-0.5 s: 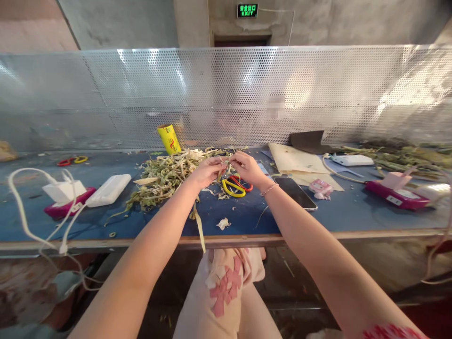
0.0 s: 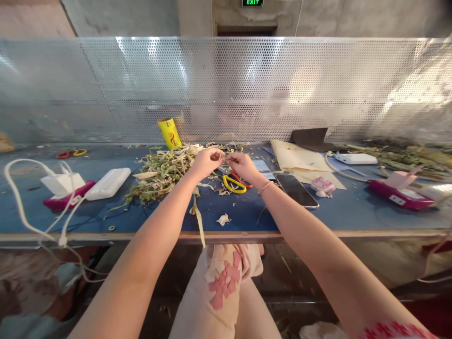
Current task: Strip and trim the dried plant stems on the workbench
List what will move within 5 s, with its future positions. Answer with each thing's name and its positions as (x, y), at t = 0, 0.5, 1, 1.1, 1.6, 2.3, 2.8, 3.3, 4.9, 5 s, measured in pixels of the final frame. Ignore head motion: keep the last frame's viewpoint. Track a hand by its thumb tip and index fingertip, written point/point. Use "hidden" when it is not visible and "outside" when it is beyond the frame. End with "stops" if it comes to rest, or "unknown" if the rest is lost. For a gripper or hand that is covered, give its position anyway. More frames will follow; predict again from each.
thin pale dried plant stem: (225, 158) (226, 157) (207, 142) (202, 139) (163, 145) (172, 145) (193, 151) (196, 152) stops
left hand: (223, 161)/(225, 158) (224, 160)/(226, 157) (205, 145)/(203, 140) (196, 141)/(194, 137) (163, 146)/(158, 146) (172, 145)/(168, 144) (194, 152)/(192, 149) (197, 153)/(194, 150) stops
right hand: (227, 162)/(227, 166) (228, 161)/(234, 163) (234, 151)/(235, 158) (231, 156)/(232, 161) (194, 179)/(190, 178) (201, 165)/(195, 165) (209, 160)/(204, 159) (212, 159)/(210, 157) (220, 170)/(215, 168) (218, 172)/(216, 172)

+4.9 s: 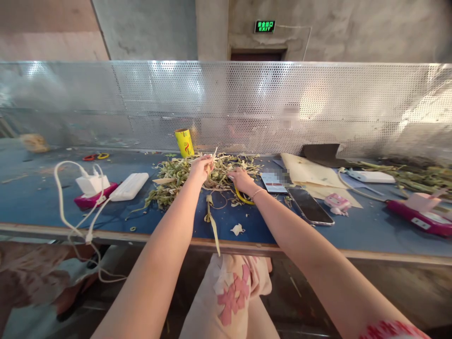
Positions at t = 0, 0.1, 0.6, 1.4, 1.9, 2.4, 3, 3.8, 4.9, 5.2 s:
thin pale dried plant stem: (213, 158) (214, 158) (219, 158) (220, 158) (222, 159) (227, 168) (229, 165) (230, 163) (228, 161) (225, 162)
left hand: (214, 159)/(211, 156) (215, 159)/(212, 157) (219, 162)/(216, 159) (220, 160)/(219, 156) (221, 161)/(221, 158) (229, 170)/(230, 164) (227, 167)/(226, 162) (231, 170)/(230, 164) (227, 163)/(227, 160) (223, 163)/(225, 160)
right hand: (232, 179)/(227, 177) (230, 181)/(228, 181) (230, 182)/(230, 182) (223, 176)/(223, 179) (224, 174)/(222, 175) (228, 168)/(228, 166) (230, 165)/(232, 166) (232, 164)/(233, 163) (238, 164)/(233, 160) (226, 165)/(225, 164)

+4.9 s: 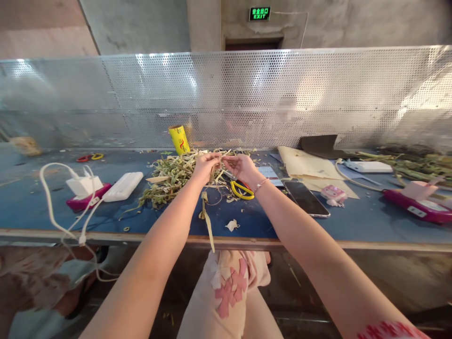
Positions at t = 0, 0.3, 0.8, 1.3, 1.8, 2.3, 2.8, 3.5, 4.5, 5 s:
right hand: (232, 160)/(227, 156) (219, 161)/(218, 161) (223, 162)/(219, 159) (222, 162)/(217, 161) (220, 163)/(220, 162) (218, 163)/(224, 160) (221, 163)/(222, 160) (227, 160)/(229, 161) (223, 160)/(224, 165) (227, 162)/(225, 165)

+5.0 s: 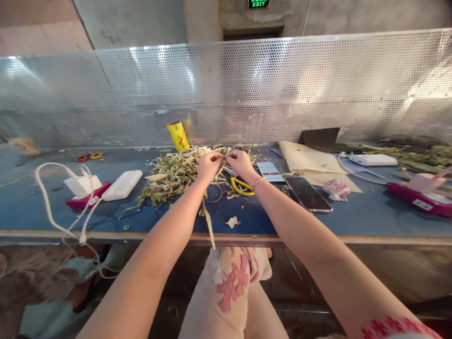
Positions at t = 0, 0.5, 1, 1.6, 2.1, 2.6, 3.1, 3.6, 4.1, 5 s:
thin pale dried plant stem: (224, 155) (224, 152) (224, 151) (218, 150) (214, 155) (221, 153) (223, 152) (226, 152) (223, 150) (222, 152)
left hand: (223, 158)/(225, 158) (228, 157)/(227, 156) (222, 151)/(221, 153) (215, 149)/(216, 154) (214, 149)/(214, 155) (217, 151)/(218, 155) (218, 152)/(219, 156) (221, 152)/(222, 157) (218, 151)/(219, 156) (217, 151)/(219, 155)
right hand: (227, 158)/(225, 161) (228, 155)/(224, 154) (227, 156)/(227, 152) (223, 160)/(223, 164) (220, 166)/(220, 170) (219, 156)/(222, 160) (223, 153)/(225, 158) (225, 153)/(227, 157) (223, 152)/(225, 155) (221, 154)/(222, 157)

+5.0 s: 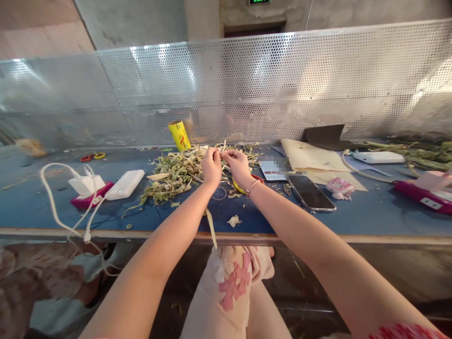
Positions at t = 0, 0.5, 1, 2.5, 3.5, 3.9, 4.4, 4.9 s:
right hand: (221, 153)/(223, 156) (221, 152)/(224, 157) (223, 152)/(225, 156) (227, 145)/(231, 151) (226, 146)/(230, 152) (226, 146)/(230, 152) (225, 146)/(229, 152) (227, 149)/(230, 155)

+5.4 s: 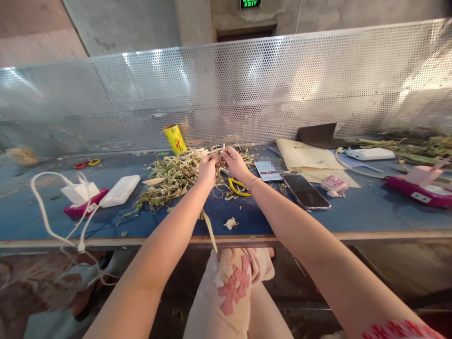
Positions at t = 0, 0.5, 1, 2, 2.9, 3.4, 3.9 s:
scissors with yellow and red handles: (237, 183) (237, 183) (237, 183) (237, 183) (240, 170) (242, 164) (234, 168)
thin pale dried plant stem: (221, 152) (221, 151) (220, 151) (219, 153) (201, 156) (202, 153) (201, 158)
left hand: (220, 155)/(219, 159) (217, 154)/(218, 159) (214, 153)/(215, 156) (216, 160)/(218, 155) (205, 158)/(203, 158) (203, 156)/(200, 155) (203, 161)/(201, 157)

